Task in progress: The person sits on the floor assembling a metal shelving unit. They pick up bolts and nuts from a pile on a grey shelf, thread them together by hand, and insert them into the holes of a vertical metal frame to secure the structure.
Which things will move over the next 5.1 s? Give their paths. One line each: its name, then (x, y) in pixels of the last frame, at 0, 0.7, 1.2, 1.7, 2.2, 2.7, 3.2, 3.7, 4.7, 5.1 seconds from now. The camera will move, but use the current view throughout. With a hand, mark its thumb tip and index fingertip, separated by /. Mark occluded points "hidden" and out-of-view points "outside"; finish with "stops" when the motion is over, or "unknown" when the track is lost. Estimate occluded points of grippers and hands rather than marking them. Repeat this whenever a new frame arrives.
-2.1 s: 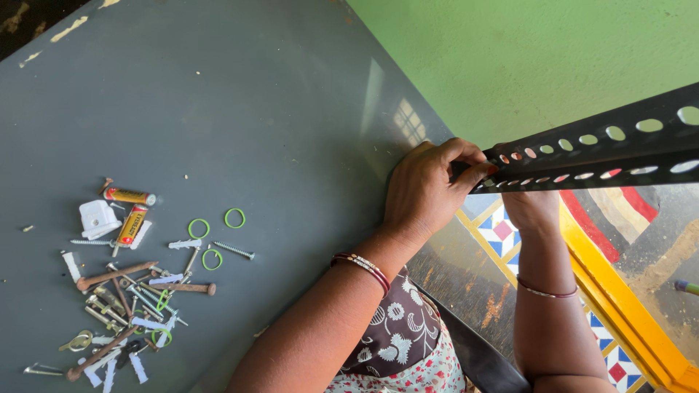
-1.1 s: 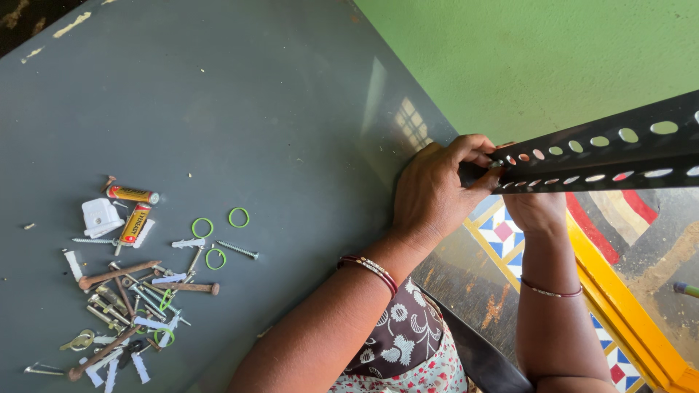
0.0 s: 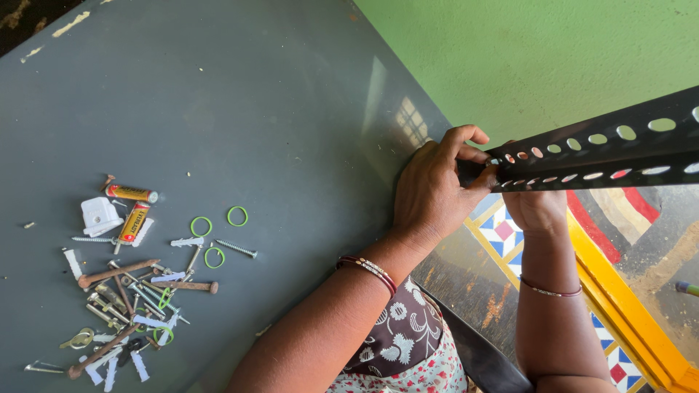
left hand: (494, 171)/(480, 139) (498, 172)/(485, 143) (500, 172)/(487, 143) (499, 172)/(485, 143) (501, 174)/(486, 142) (496, 164)/(487, 143) (495, 165)/(487, 161) (502, 170)/(493, 162) (501, 171)/(491, 145) (502, 172)/(492, 146)
right hand: (524, 169)/(519, 165) (521, 162)/(510, 154) (527, 162)/(512, 156) (527, 160)/(510, 157) (531, 160)/(507, 153) (529, 163)/(512, 155) (522, 159)/(518, 160) (523, 159)/(515, 158) stops

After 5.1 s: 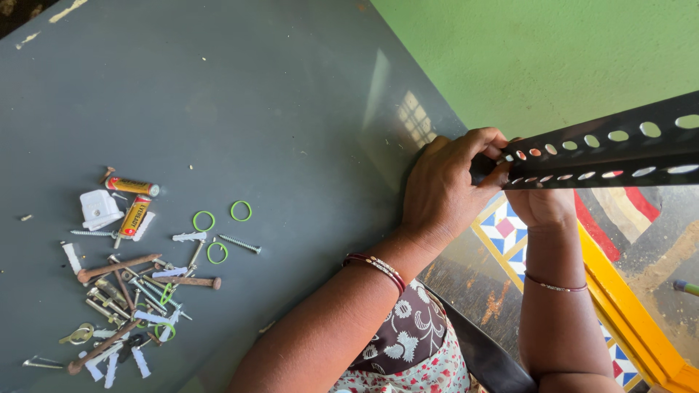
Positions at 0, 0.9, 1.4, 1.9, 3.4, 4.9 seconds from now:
left hand: (509, 169)/(500, 143) (514, 163)/(492, 153) (509, 166)/(490, 159) (508, 166)/(490, 161) (509, 167)/(494, 162) (429, 282)/(435, 271)
right hand: (534, 154)/(517, 155) (536, 156)/(514, 153) (525, 155)/(513, 157) (531, 157)/(516, 164) (518, 159)/(522, 159) (553, 262)/(541, 252)

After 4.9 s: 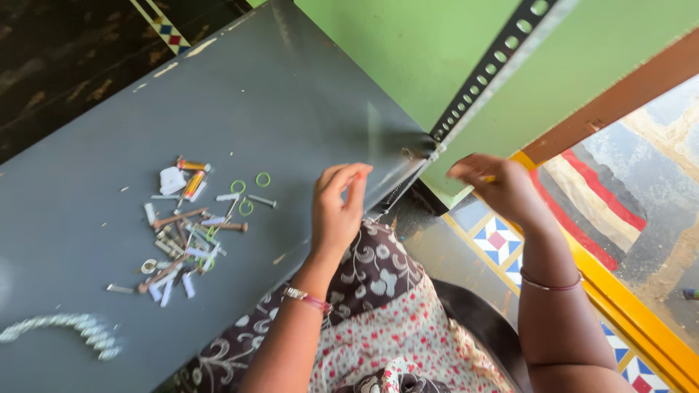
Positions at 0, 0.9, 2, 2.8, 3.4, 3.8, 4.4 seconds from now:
grey metal shelving unit: (186, 224) (186, 224) (177, 210) (187, 194) (152, 204) (135, 218) (135, 231)
left hand: (363, 176)/(366, 169) (361, 242)/(366, 235) outside unknown
right hand: (461, 173)/(454, 170) (413, 254)/(403, 248) (374, 180)/(362, 182) (369, 104)/(361, 108) (384, 122)/(366, 112) (363, 115)/(341, 105) (348, 158)/(363, 136)

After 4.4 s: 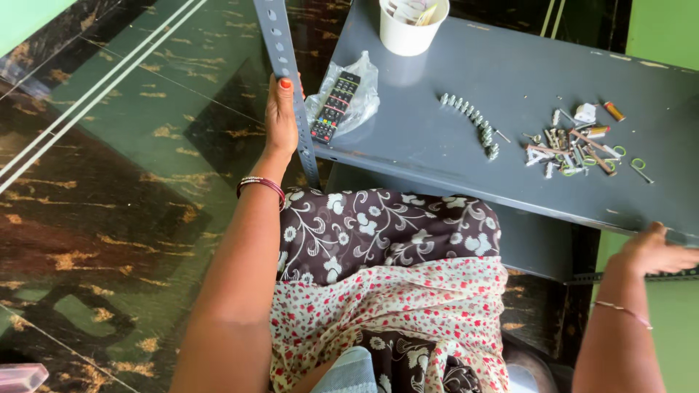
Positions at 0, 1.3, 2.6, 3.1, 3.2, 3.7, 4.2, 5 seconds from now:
grey metal shelving unit: (519, 122) (490, 80) stops
left hand: (282, 81)/(298, 77) (328, 125)/(327, 109) (343, 134)/(347, 128) (340, 124)/(341, 132) (340, 122)/(341, 134) (341, 122)/(343, 134) (343, 123)/(345, 132) (343, 119)/(345, 129)
right hand: (664, 222)/(689, 224) (343, 130)/(340, 121) (349, 131)/(349, 119) (345, 133)/(347, 123) (345, 136)/(347, 125) (345, 135)/(349, 125) (348, 132)/(352, 125) (350, 131)/(353, 123)

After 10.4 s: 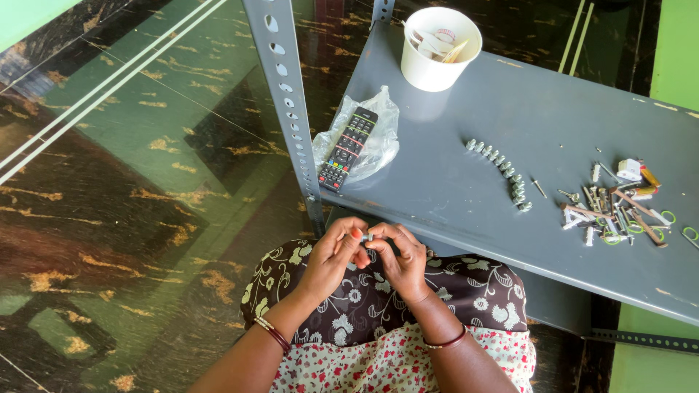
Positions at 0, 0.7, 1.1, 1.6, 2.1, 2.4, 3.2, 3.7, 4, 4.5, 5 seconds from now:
small silver bolt with nut: (366, 236) (356, 244) (359, 234) (359, 243) (370, 242) (376, 241) (371, 253) (384, 240) (379, 245) (380, 244) hidden
left hand: (357, 235)/(366, 234) (351, 225)/(349, 258) (360, 238)/(363, 232) (353, 230)/(350, 254) (362, 225)/(367, 251) (367, 235)/(370, 242) (367, 226)/(367, 261) (378, 236)/(378, 249) (377, 231)/(370, 259) (380, 230)/(379, 243) (382, 230)/(369, 255)
right hand: (370, 240)/(373, 232) (362, 246)/(364, 235) (367, 240)/(369, 229) (361, 247)/(365, 237) (374, 244)/(375, 236) (381, 243)/(380, 234) (376, 255)/(378, 244) (387, 244)/(390, 233) (384, 248)/(386, 240) (382, 250)/(384, 239) (374, 263)/(379, 252)

